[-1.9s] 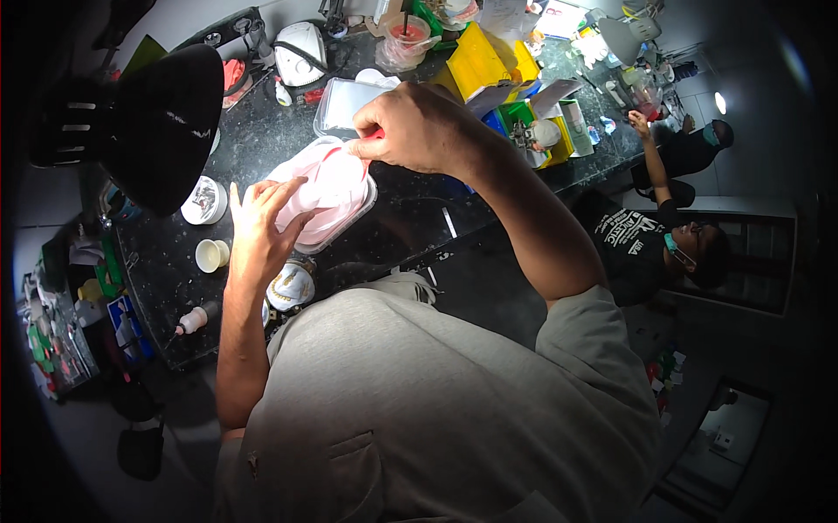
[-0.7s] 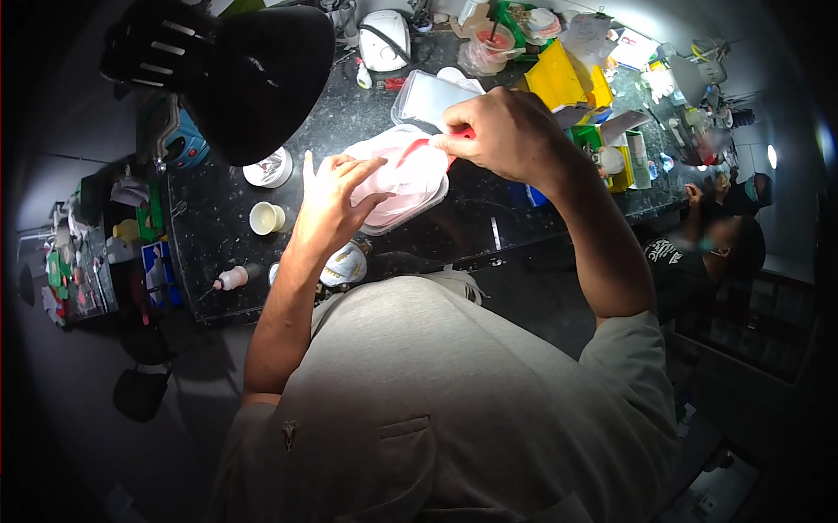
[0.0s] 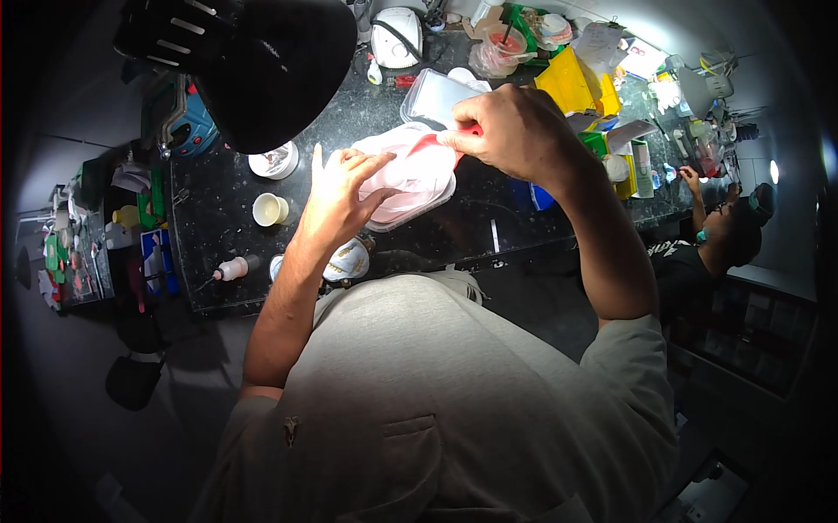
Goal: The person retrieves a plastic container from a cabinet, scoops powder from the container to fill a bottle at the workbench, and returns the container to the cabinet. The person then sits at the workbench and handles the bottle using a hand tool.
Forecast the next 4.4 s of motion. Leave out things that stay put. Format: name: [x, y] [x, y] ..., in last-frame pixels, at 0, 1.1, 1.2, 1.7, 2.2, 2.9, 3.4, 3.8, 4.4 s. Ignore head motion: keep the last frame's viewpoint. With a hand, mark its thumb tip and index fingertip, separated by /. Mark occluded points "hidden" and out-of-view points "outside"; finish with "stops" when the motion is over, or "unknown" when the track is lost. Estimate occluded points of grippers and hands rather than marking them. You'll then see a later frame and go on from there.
red plastic spoon: [433, 140] [423, 143] [420, 144] [438, 131] [400, 168] [402, 167] [468, 162] [460, 140] [443, 136]
left hand: [384, 191]/[393, 153] [388, 189]/[390, 148] [387, 188]/[390, 149] [383, 186]/[380, 149] [384, 179]/[372, 143] [378, 172]/[363, 139] [381, 173]/[366, 138] [385, 179]/[381, 144] [386, 180]/[384, 144]
right hand: [445, 133]/[470, 123] [431, 135]/[456, 119] [428, 137]/[454, 120] [452, 127]/[475, 122] [404, 168]/[418, 165] [409, 164]/[415, 165] [475, 156]/[484, 167] [473, 135]/[490, 143] [452, 134]/[475, 132]

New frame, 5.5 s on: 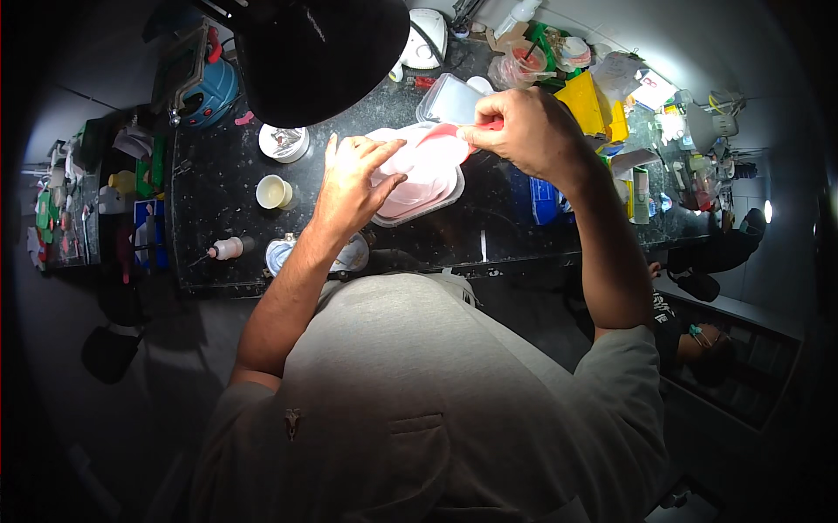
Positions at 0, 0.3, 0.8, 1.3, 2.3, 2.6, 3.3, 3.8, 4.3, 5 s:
red plastic spoon: [454, 135] [450, 134] [444, 133] [442, 133] [485, 157] [459, 167] [435, 161] [422, 165] stops
small plastic bottle: hidden hidden hidden hidden [397, 160] [398, 156] [389, 161] [342, 165] [303, 202] [310, 202]
plastic bag of pink powder: [422, 179] [422, 179] [422, 179] [422, 179] [422, 179] [422, 179] [422, 179] [403, 177] stops
left hand: [401, 177]/[403, 141] [402, 176]/[402, 141] [401, 176]/[402, 139] [403, 174]/[403, 137] [396, 174]/[383, 139] [396, 170]/[380, 138] [390, 171]/[374, 135] [347, 179]/[330, 145] [308, 208]/[292, 184] [311, 220]/[293, 190]
right hand: [469, 130]/[490, 128] [465, 129]/[485, 125] [460, 129]/[478, 122] [453, 126]/[475, 118] [485, 155]/[503, 157] [464, 164]/[477, 167] [448, 159]/[457, 158] [445, 175]/[452, 150] [484, 142]/[495, 131] [465, 122]/[472, 102]

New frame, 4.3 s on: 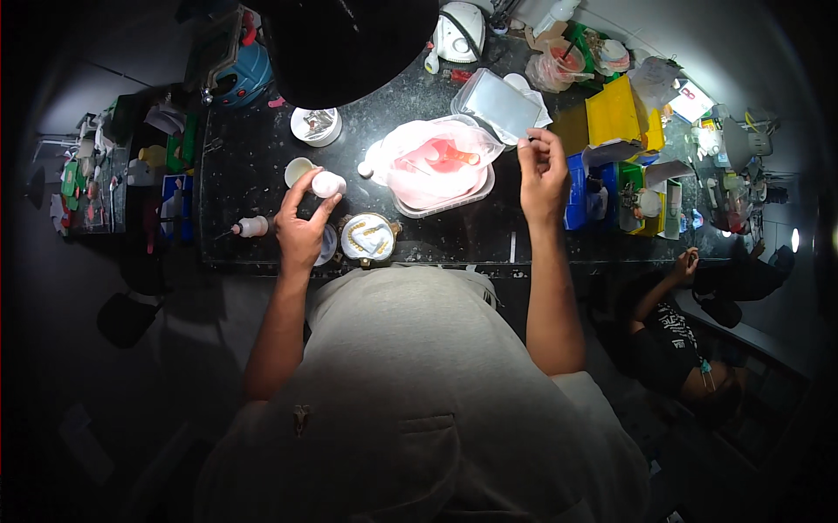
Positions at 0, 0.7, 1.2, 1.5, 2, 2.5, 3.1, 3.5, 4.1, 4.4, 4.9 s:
red plastic spoon: [448, 157] [448, 157] [448, 157] [448, 157] [457, 149] [464, 147] [472, 145] [472, 141] hidden hidden hidden
plastic bag of pink powder: [435, 167] [435, 167] [441, 167] [446, 165] [442, 159] [448, 143] [457, 150] [457, 146] [455, 146] [457, 153] [457, 146]
left hand: [335, 192]/[320, 167] [337, 204]/[321, 173] [379, 170]/[379, 160] [373, 161]/[373, 156] [375, 140]/[377, 135] [366, 115]/[369, 104] [405, 125]/[405, 122] [421, 136]/[413, 98] [407, 121]/[409, 114] [423, 128]/[427, 117] [456, 153]/[465, 142]
right hand: [518, 140]/[530, 129] [499, 118]/[508, 98] [508, 149]/[511, 139] [513, 158]/[513, 134] [503, 166]/[507, 145] [524, 132]/[526, 125] [515, 149]/[526, 127] [519, 154]/[518, 144] [522, 144]/[523, 133] [507, 150]/[510, 139] [465, 166]/[472, 162]

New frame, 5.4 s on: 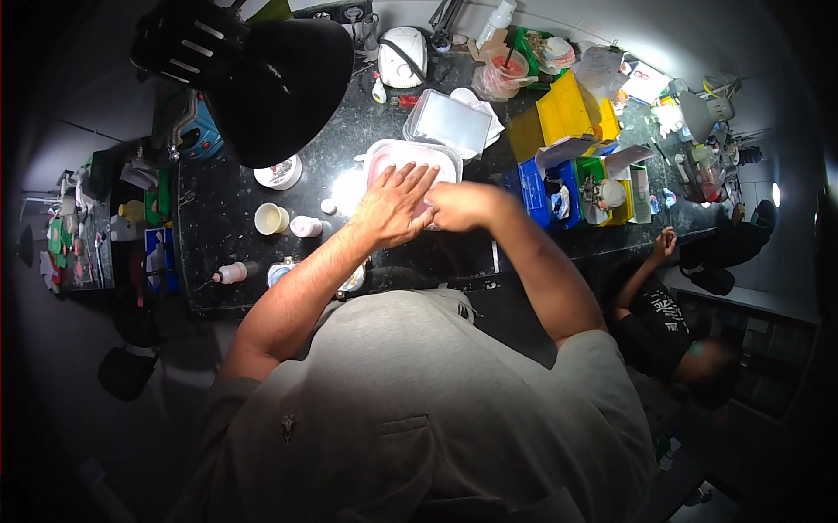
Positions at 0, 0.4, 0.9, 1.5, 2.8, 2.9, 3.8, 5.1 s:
plastic bag of pink powder: [403, 170] [420, 180] [422, 180] [417, 189] hidden hidden hidden hidden
packet of clear plastic sheets: [453, 122] [449, 118] [479, 98] [414, 176] [426, 177] [426, 178] hidden hidden
printed paper label and leaflet: [483, 114] [483, 114] [483, 114] [483, 114] [479, 103] [520, 92] [403, 151] [412, 180]
left hand: [431, 201]/[434, 168] [443, 208]/[445, 175] [436, 201]/[436, 184] [400, 204]/[408, 173] [429, 203]/[435, 179] [429, 204]/[435, 179] [394, 187]/[385, 171] [381, 164]/[377, 124]
right hand: [431, 207]/[438, 198] [454, 142]/[476, 97] [504, 92]/[505, 80] [434, 165]/[434, 155] [509, 121]/[514, 115] [525, 114]/[528, 102] [463, 143]/[454, 134] [411, 185]/[422, 160]

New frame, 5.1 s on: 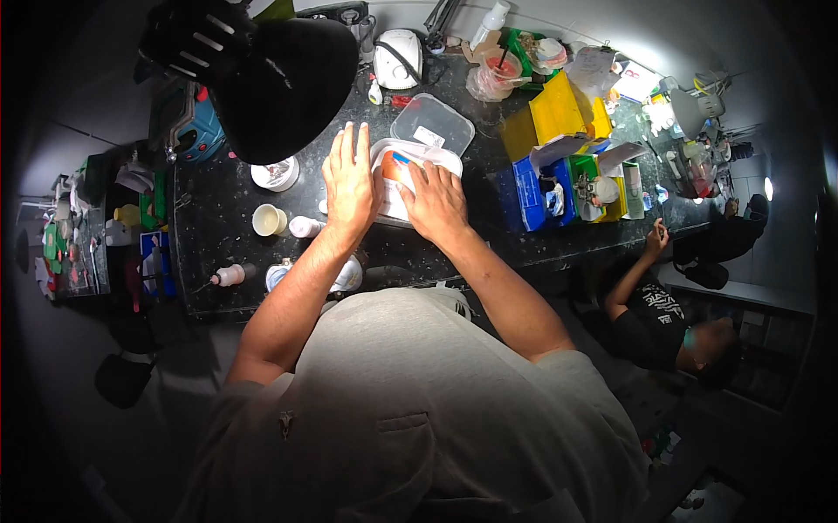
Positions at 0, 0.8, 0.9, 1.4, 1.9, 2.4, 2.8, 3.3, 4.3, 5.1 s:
clear plastic container: [411, 187] [411, 187] [411, 187] [411, 187] [400, 193] [397, 186] [396, 184] [399, 188] [426, 197] [425, 196]
printed paper label and leaflet: [409, 177] [412, 172] [415, 172] [411, 175] [408, 182] [407, 180] [405, 181] [406, 182] [419, 191] [413, 191]
clear plastic lid: [432, 127] [427, 117] [432, 118] [430, 151] [375, 194] [356, 181] [361, 174] [374, 184] [446, 196] [456, 193]
left hand: [374, 165]/[369, 126] [421, 201]/[420, 172] [421, 202]/[419, 172] [407, 194]/[394, 154] [374, 190]/[360, 163] [374, 182]/[364, 169] [376, 176]/[364, 175] [369, 169]/[365, 159] [370, 175]/[365, 184] [380, 172]/[353, 167]
right hand: [404, 185]/[414, 159] [439, 141]/[455, 92] [441, 136]/[459, 96] [467, 112]/[458, 99] [422, 146]/[413, 133] [425, 139]/[423, 135] [422, 139]/[421, 133] [417, 147]/[415, 136] [435, 127]/[442, 121] [430, 145]/[443, 150]

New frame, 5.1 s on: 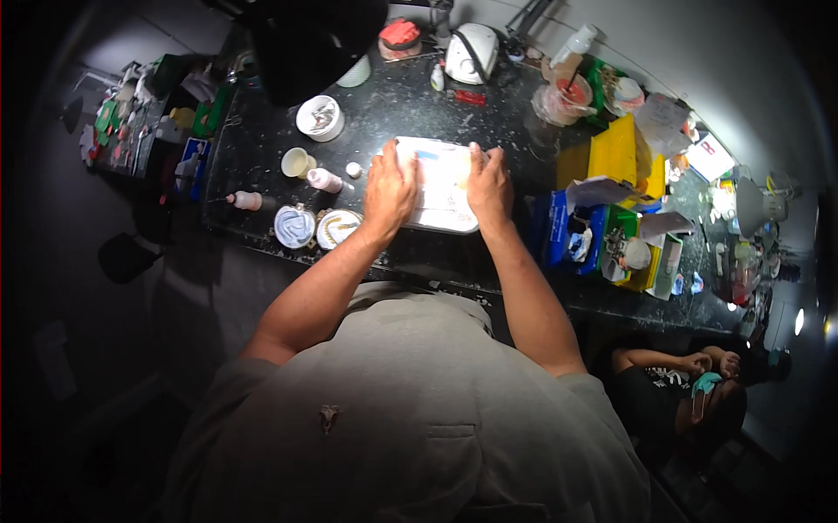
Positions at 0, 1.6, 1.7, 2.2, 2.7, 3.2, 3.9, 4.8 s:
clear plastic container: [436, 187] [507, 490] [509, 493] outside [616, 522] [674, 487] [701, 471] [686, 483]
printed paper label and leaflet: [437, 183] [510, 495] [513, 498] outside outside [675, 488] [701, 470] [687, 484]
clear plastic lid: [437, 183] [510, 495] [513, 498] outside outside [675, 488] [701, 470] [687, 484]
red-framed glass cabinet door: hidden [687, 481] [687, 481] [687, 481] [687, 481] [687, 481] [695, 496] outside
left hand: [413, 154]/[391, 142] [534, 496]/[526, 475] [537, 499]/[528, 479] outside/[572, 522] [633, 522]/[634, 514] [682, 484]/[677, 481] [705, 470]/[704, 461] [693, 480]/[692, 472]
right hand: [472, 145]/[486, 156] [522, 509]/[511, 503] [523, 513]/[513, 508] outside outside [657, 512]/[656, 507] [704, 471]/[703, 474] [661, 504]/[658, 498]

